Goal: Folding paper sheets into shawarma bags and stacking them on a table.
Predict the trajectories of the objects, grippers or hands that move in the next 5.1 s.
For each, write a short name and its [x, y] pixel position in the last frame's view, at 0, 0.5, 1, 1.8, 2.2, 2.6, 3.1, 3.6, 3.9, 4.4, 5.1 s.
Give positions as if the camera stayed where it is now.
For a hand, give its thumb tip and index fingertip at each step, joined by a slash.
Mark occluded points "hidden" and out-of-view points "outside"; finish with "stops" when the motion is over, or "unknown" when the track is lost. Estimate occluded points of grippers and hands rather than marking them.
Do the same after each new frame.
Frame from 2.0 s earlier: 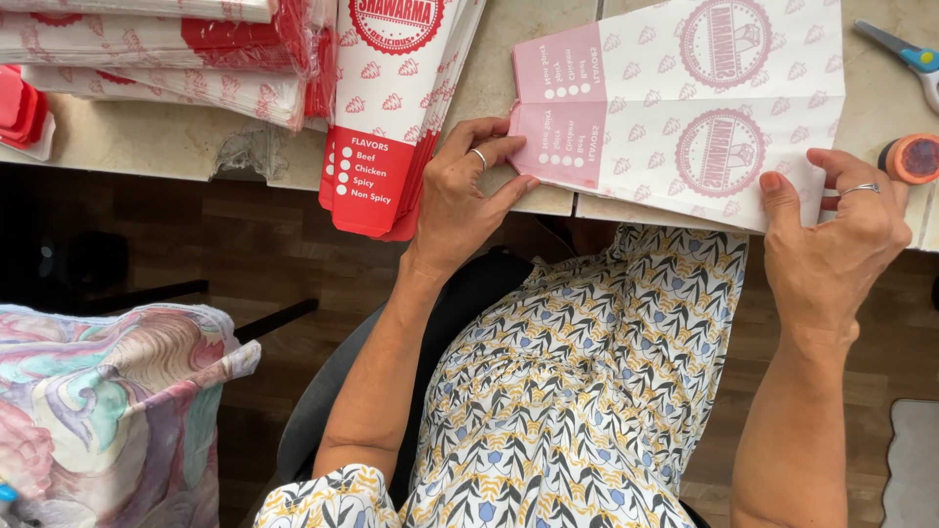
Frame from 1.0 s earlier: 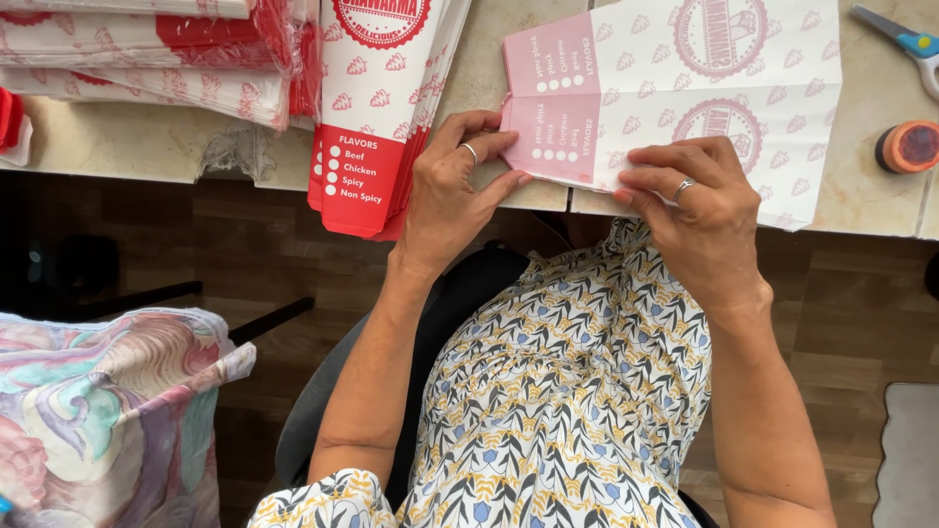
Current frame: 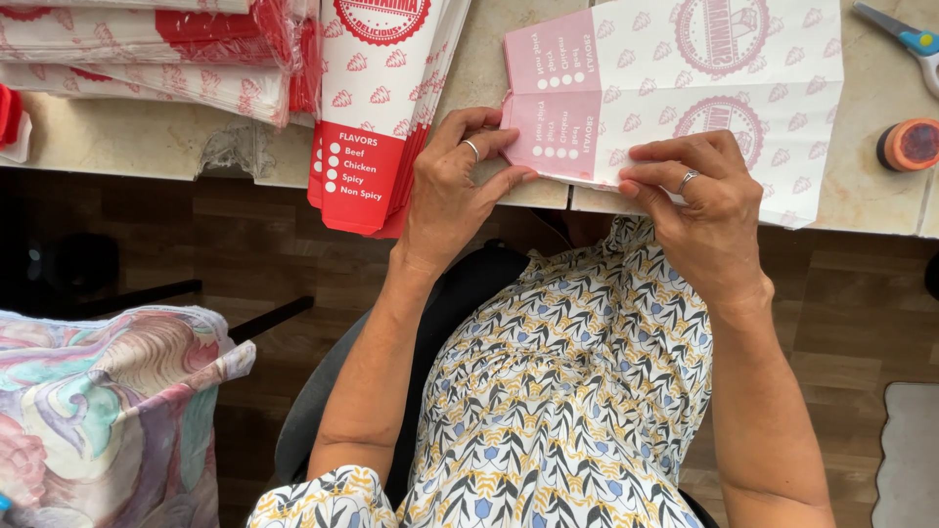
left hand: [532, 170]/[512, 132] [531, 166]/[512, 132] [531, 164]/[512, 133] [537, 172]/[512, 133] [538, 166]/[515, 134] [537, 156]/[516, 131] [534, 165]/[510, 131] [534, 151]/[522, 147] [542, 145]/[517, 151] [540, 140]/[516, 148] [533, 137]/[491, 119]
right hand: [622, 173]/[624, 173] [620, 177]/[624, 170] [618, 176]/[624, 172] [624, 169]/[625, 170] [624, 165]/[629, 171] [623, 166]/[630, 171] [602, 175]/[610, 182] [608, 167]/[612, 169] [611, 170]/[616, 170] [618, 168]/[627, 165] [617, 164]/[626, 166]

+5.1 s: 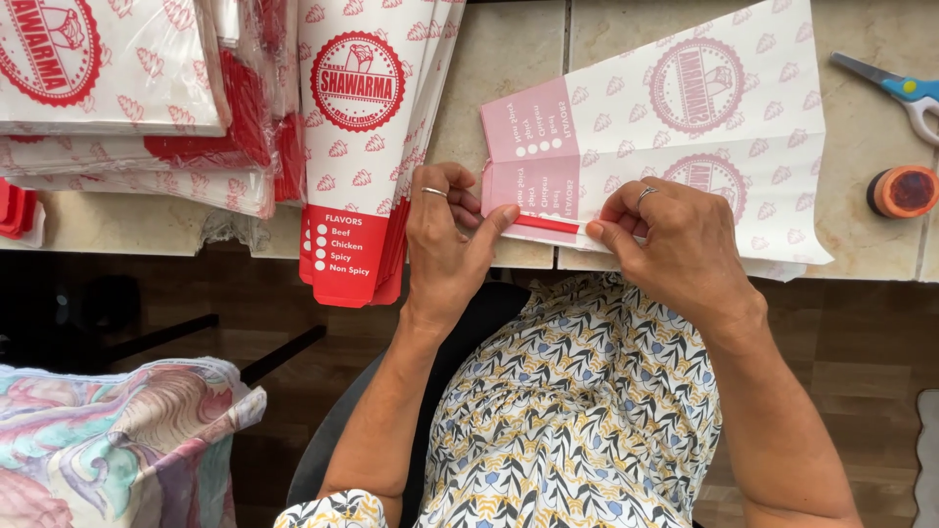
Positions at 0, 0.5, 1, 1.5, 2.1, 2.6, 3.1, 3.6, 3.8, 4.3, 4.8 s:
small round orange cap: [902, 192] [902, 192] [902, 192] [902, 192] [902, 192] [902, 192] [902, 192] [906, 186] [795, 230] [791, 264] [761, 262]
left hand: [513, 205]/[471, 190] [549, 238]/[557, 224] [588, 303]/[600, 235] [575, 311]/[617, 234] [581, 317]/[665, 242] [564, 255]/[667, 240] [555, 247]/[665, 241] [585, 289]/[666, 241] [558, 249]/[668, 237] stops
right hand: [600, 222]/[609, 225] [598, 224]/[618, 221] [645, 232]/[655, 222] [650, 236]/[671, 230] [682, 242]/[709, 237] [717, 244]/[742, 243] [751, 244]/[784, 243] [852, 189]/[905, 191] [758, 228]/[790, 226] [749, 269]/[782, 258] [722, 263]/[751, 256]

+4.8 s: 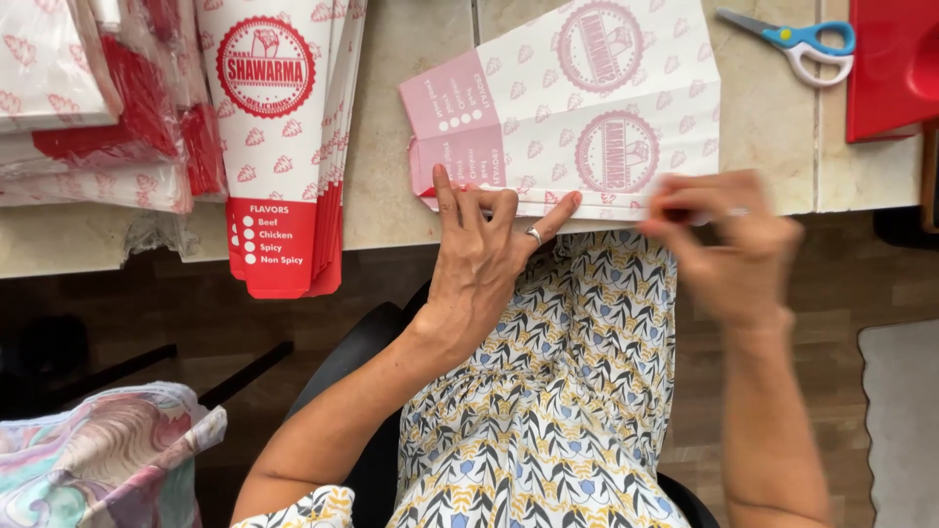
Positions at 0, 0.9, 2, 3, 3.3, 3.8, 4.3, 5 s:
small round orange cap: [672, 208] [555, 208] [556, 196] [381, 175] stops
left hand: [494, 224]/[585, 195] [490, 225]/[511, 199] [577, 214]/[558, 197] [391, 169]/[385, 155] [385, 181]/[401, 146] [529, 234]/[523, 218] [556, 247]/[542, 201] [555, 232]/[529, 181]
right hand: [640, 215]/[663, 204] [531, 224]/[541, 192] [565, 204]/[568, 197] [559, 206]/[559, 203] [555, 191]/[568, 194] [556, 191]/[569, 198] [558, 175]/[568, 186] outside

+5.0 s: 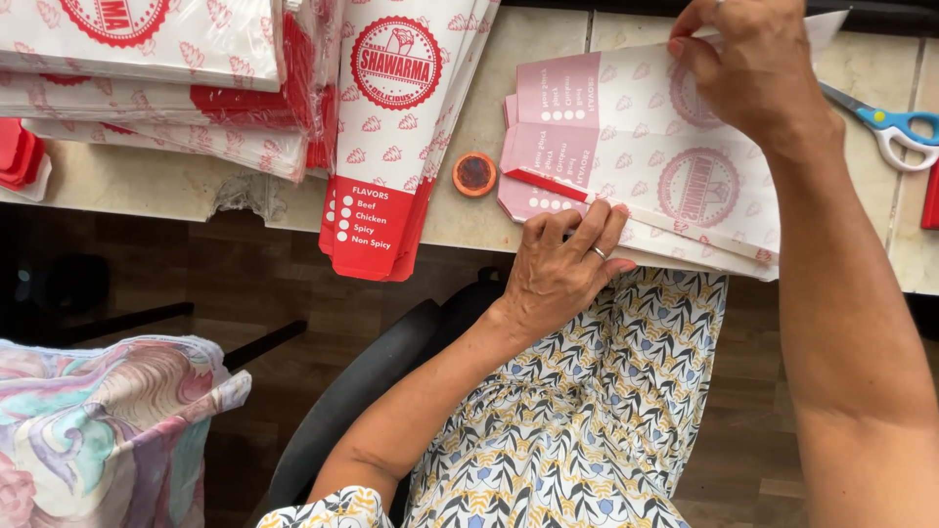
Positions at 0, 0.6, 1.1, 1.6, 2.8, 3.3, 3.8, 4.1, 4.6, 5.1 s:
red and white shawarma paper sheet: [663, 144] [668, 182] [668, 182] [674, 184] [676, 186] [675, 186] [676, 183] [675, 191] [673, 179] [681, 179]
small round orange cap: [474, 173] [474, 173] [474, 173] [474, 173] [474, 173] [474, 173] [474, 173] [474, 173] [621, 158] [520, 123]
left hand: [637, 261]/[621, 209] [634, 257]/[625, 213] [556, 183]/[557, 188] [551, 180]/[557, 187] [561, 179]/[566, 194] [575, 206]/[610, 193] [633, 273]/[660, 205] [586, 168]/[581, 137] [631, 264]/[657, 208] [632, 270]/[662, 214]
right hand: [675, 44]/[680, 39] [642, 212]/[645, 217] [643, 210]/[646, 213] [667, 220]/[667, 221] [779, 246]/[748, 245] [770, 263]/[710, 240] [706, 220]/[719, 224] [466, 201]/[479, 180] [615, 166]/[615, 156] [517, 142]/[507, 132]

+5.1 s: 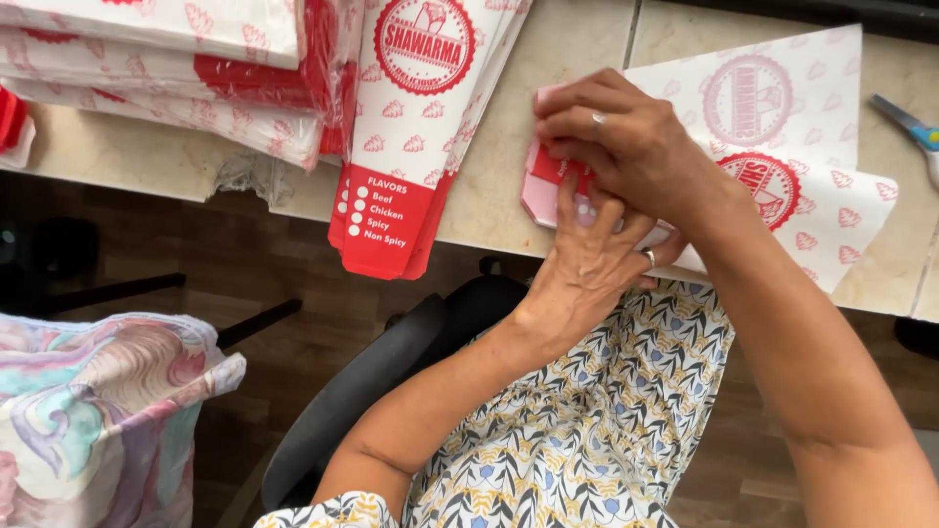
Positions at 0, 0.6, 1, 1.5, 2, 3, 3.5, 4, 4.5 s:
red and white shawarma paper sheet: [719, 191] [703, 191] [703, 191] [700, 194] [700, 196] [699, 193] [710, 201] stops
small round orange cap: [555, 120] [602, 133] [876, 157] [799, 274] [612, 141] [810, 292] [883, 246] hidden hidden
left hand: [655, 282]/[695, 227] [652, 285]/[695, 222] [650, 288]/[698, 217] [648, 291]/[698, 221] [655, 282]/[701, 227] [641, 278]/[694, 226] [619, 233]/[705, 225] [622, 200]/[685, 208] [641, 229]/[649, 224]
right hand: [551, 141]/[541, 130] [598, 148]/[596, 133] [858, 148]/[875, 141] [789, 277]/[801, 272] [598, 153]/[598, 135] [795, 293]/[812, 290] [896, 233]/[903, 227] [794, 287]/[806, 290] [793, 287]/[804, 292]

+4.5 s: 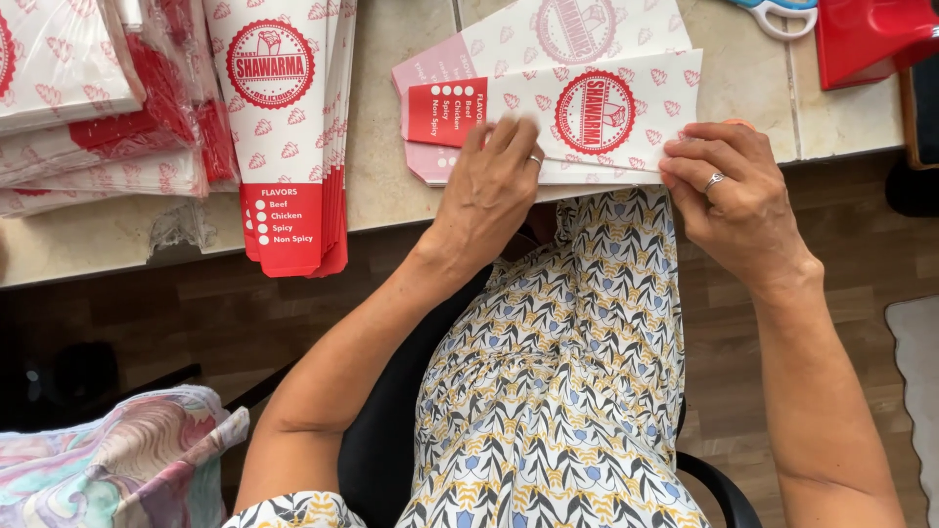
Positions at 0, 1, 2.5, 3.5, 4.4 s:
red and white shawarma paper sheet: [563, 114] [556, 108] [554, 108] [275, 125] [274, 134]
small round orange cap: hidden [543, 70] [749, 82] [765, 83] [761, 84]
left hand: [518, 162]/[525, 156] [509, 191]/[576, 149] [532, 141]/[590, 121] [352, 134]/[261, 114] [499, 185]/[489, 163]
right hand: [660, 166]/[667, 166] [534, 92]/[529, 73] [724, 89]/[746, 59] [755, 97]/[765, 69] [613, 180]/[621, 170]

